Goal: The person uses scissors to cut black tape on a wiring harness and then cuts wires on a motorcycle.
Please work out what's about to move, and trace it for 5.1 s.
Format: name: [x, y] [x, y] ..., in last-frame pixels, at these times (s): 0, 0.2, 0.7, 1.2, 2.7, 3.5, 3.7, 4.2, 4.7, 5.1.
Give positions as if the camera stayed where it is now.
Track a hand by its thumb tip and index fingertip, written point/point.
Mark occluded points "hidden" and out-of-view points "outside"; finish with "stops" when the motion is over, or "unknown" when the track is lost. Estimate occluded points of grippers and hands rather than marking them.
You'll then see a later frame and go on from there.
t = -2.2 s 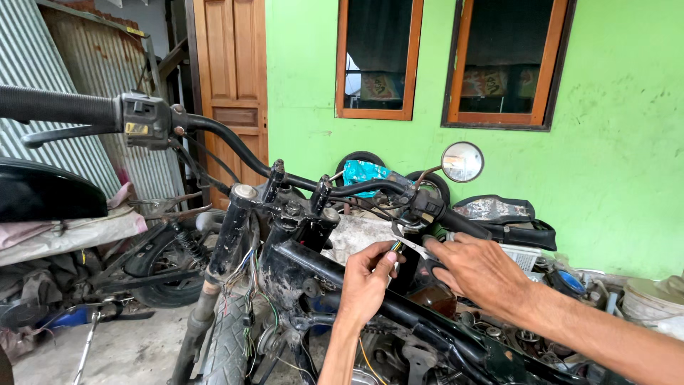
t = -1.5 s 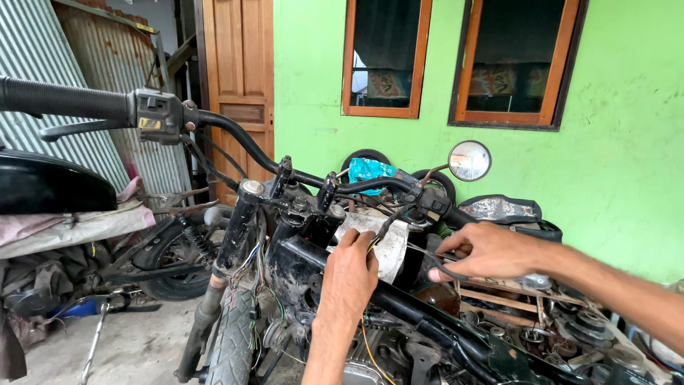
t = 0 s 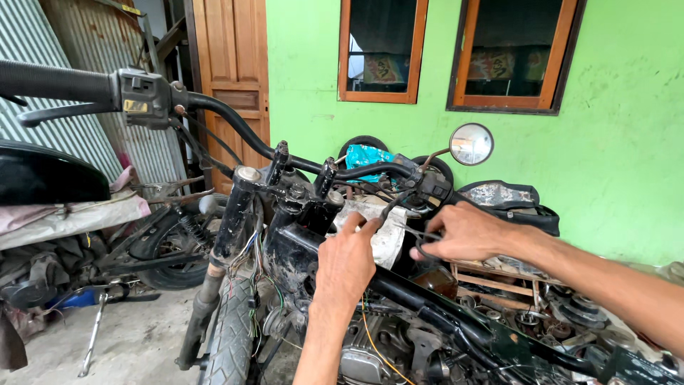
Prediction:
black-handled scissors: [422, 237] [431, 247] [423, 244] [411, 232] [402, 235] [433, 246] [423, 251] stops
multicolored wiring harness: [377, 225] [384, 226] [344, 273] [334, 262] [341, 260] [380, 246] [383, 247] [381, 251] [382, 251] [388, 259]
left hand: [363, 246]/[378, 223] [368, 255]/[381, 240] [388, 225]/[391, 228] [383, 221]/[388, 223] [397, 223]/[396, 224] [381, 250]/[384, 239] [384, 252]/[385, 241] [384, 255]/[386, 242] [387, 254]/[384, 245] [391, 263]/[389, 246]
right hand: [411, 253]/[426, 247] [437, 268]/[435, 247] [444, 258]/[433, 230] [431, 245]/[426, 226] [429, 245]/[417, 234] [440, 269]/[448, 234] [430, 273]/[437, 238] stops

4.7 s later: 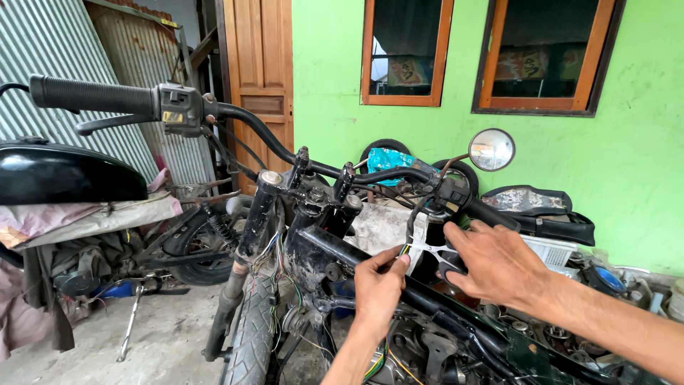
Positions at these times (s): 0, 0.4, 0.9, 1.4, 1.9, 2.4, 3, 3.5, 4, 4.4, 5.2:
black-handled scissors: [437, 253] [439, 254] [448, 256] [446, 259] [495, 249] [537, 338] outside outside [519, 353] [518, 361] [533, 376]
multicolored wiring harness: [404, 252] [410, 261] [412, 270] [417, 266] [398, 268] [381, 293] [401, 344] [410, 337] [377, 323] [371, 329] [390, 357]
left hand: [408, 256]/[406, 247] [412, 264]/[411, 248] [417, 266]/[414, 256] [426, 272]/[423, 262] [396, 280]/[404, 282] [366, 341]/[377, 331] outside outside outside outside outside
right hand: [451, 276]/[457, 241] [454, 277]/[456, 244] [461, 282]/[467, 242] [466, 280]/[457, 240] [511, 280]/[516, 244] [543, 377]/[574, 383] outside outside [531, 371]/[530, 349] [539, 380]/[532, 366] outside

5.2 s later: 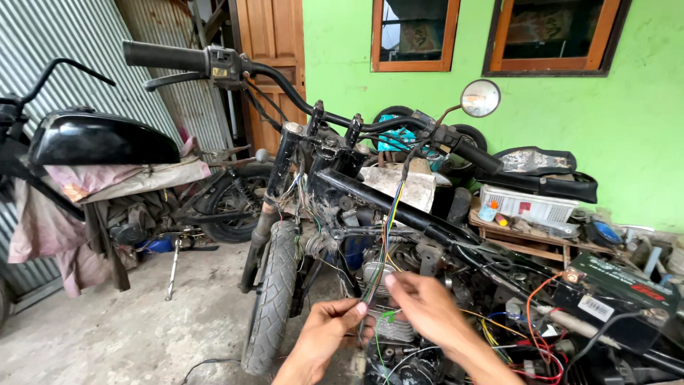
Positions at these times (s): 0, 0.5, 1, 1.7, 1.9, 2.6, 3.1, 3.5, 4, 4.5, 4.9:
multicolored wiring harness: [385, 242] [398, 244] [396, 252] [398, 248] [398, 246] [398, 248] [397, 249] [397, 250] [395, 249] [398, 250] [405, 252]
left hand: [365, 308]/[373, 311] [355, 310]/[364, 319] [369, 343]/[373, 340] [367, 345]/[371, 350] [356, 345]/[355, 357] [378, 326]/[371, 336] [376, 332]/[374, 344] [378, 330]/[373, 340] [376, 327]/[372, 337] [374, 324]/[374, 336] [366, 317]/[369, 329]
right hand: [388, 280]/[383, 282] [392, 302]/[391, 298] [383, 320]/[381, 311] [382, 320]/[382, 317] [382, 319]/[383, 315] [382, 319]/[383, 316] [382, 321]/[382, 313] [383, 321]/[381, 313] [383, 322]/[378, 314] [385, 325]/[381, 319] [388, 320]/[381, 312]

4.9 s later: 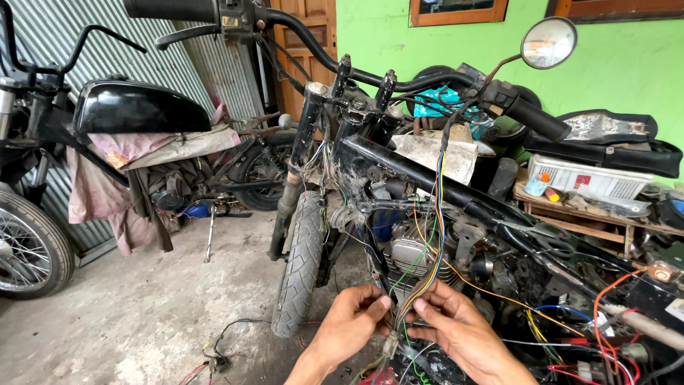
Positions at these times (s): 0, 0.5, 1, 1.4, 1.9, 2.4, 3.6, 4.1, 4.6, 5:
multicolored wiring harness: [439, 229] [436, 228] [438, 229] [432, 227] [413, 225] [408, 225] [402, 225] [399, 227] [391, 224] [386, 227]
left hand: [390, 299]/[393, 312] [396, 303]/[403, 313] [398, 302]/[399, 309] [408, 317]/[406, 319] [403, 311]/[409, 313] [399, 310]/[408, 310] [395, 309]/[398, 305] [396, 306]/[400, 306] [369, 303]/[371, 304] [353, 299]/[354, 297]
right hand: [415, 304]/[408, 294] [411, 303]/[411, 303] [414, 303]/[414, 301] [414, 301]/[411, 299] [408, 307]/[405, 303] [411, 307]/[412, 310] [412, 309]/[412, 307] [422, 295]/[424, 291] [438, 199]/[436, 198] [417, 228]/[417, 224]

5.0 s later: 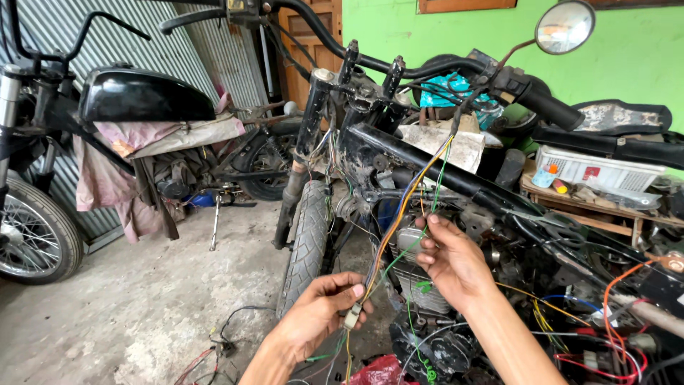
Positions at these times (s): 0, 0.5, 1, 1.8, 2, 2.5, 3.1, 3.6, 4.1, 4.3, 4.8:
multicolored wiring harness: [398, 219] [399, 218] [398, 217] [393, 220] [393, 220] [394, 221] [412, 222] stops
left hand: [363, 291]/[364, 289] [369, 289]/[370, 288] [373, 288]/[374, 289] [377, 288]/[377, 290] [377, 288]/[378, 290] [379, 290]/[381, 290] [384, 289]/[389, 295] [390, 292]/[388, 301] [392, 289]/[396, 294] [382, 284]/[387, 284] [360, 269]/[361, 275]
right hand: [429, 220]/[429, 216] [437, 230]/[438, 218] [441, 228]/[446, 210] [440, 240]/[430, 220] [438, 240]/[430, 223] [437, 240]/[430, 225] [424, 248]/[420, 239] [406, 257]/[405, 253] [412, 255]/[410, 254] [415, 254]/[411, 258] [422, 255]/[420, 256]

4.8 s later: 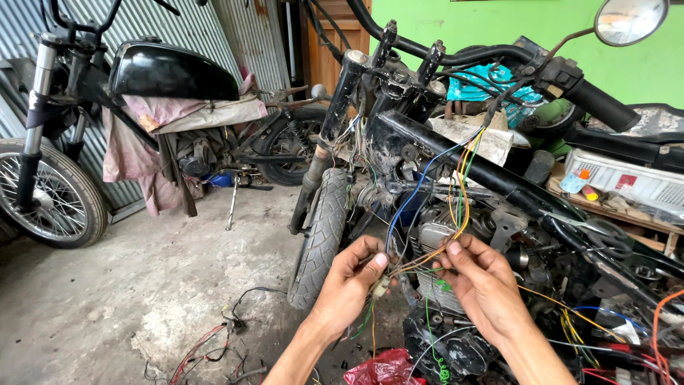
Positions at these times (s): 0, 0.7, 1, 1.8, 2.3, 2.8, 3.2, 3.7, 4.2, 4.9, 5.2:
left hand: [386, 257]/[386, 263] [387, 253]/[390, 256] [390, 254]/[388, 258] [383, 251]/[383, 254] [399, 263]/[399, 266] [394, 254]/[393, 258] [396, 259]/[398, 263] [401, 261]/[405, 261] [401, 264]/[407, 263] [406, 269]/[417, 263] [411, 274]/[414, 279]
right hand: [451, 249]/[448, 249] [450, 248]/[450, 247] [445, 246]/[444, 246] [451, 249]/[447, 245] [434, 248]/[434, 237] [443, 254]/[452, 240] [442, 249]/[432, 241] [439, 249]/[440, 243] [436, 252]/[436, 243] [432, 253]/[430, 244] [425, 254]/[428, 249]

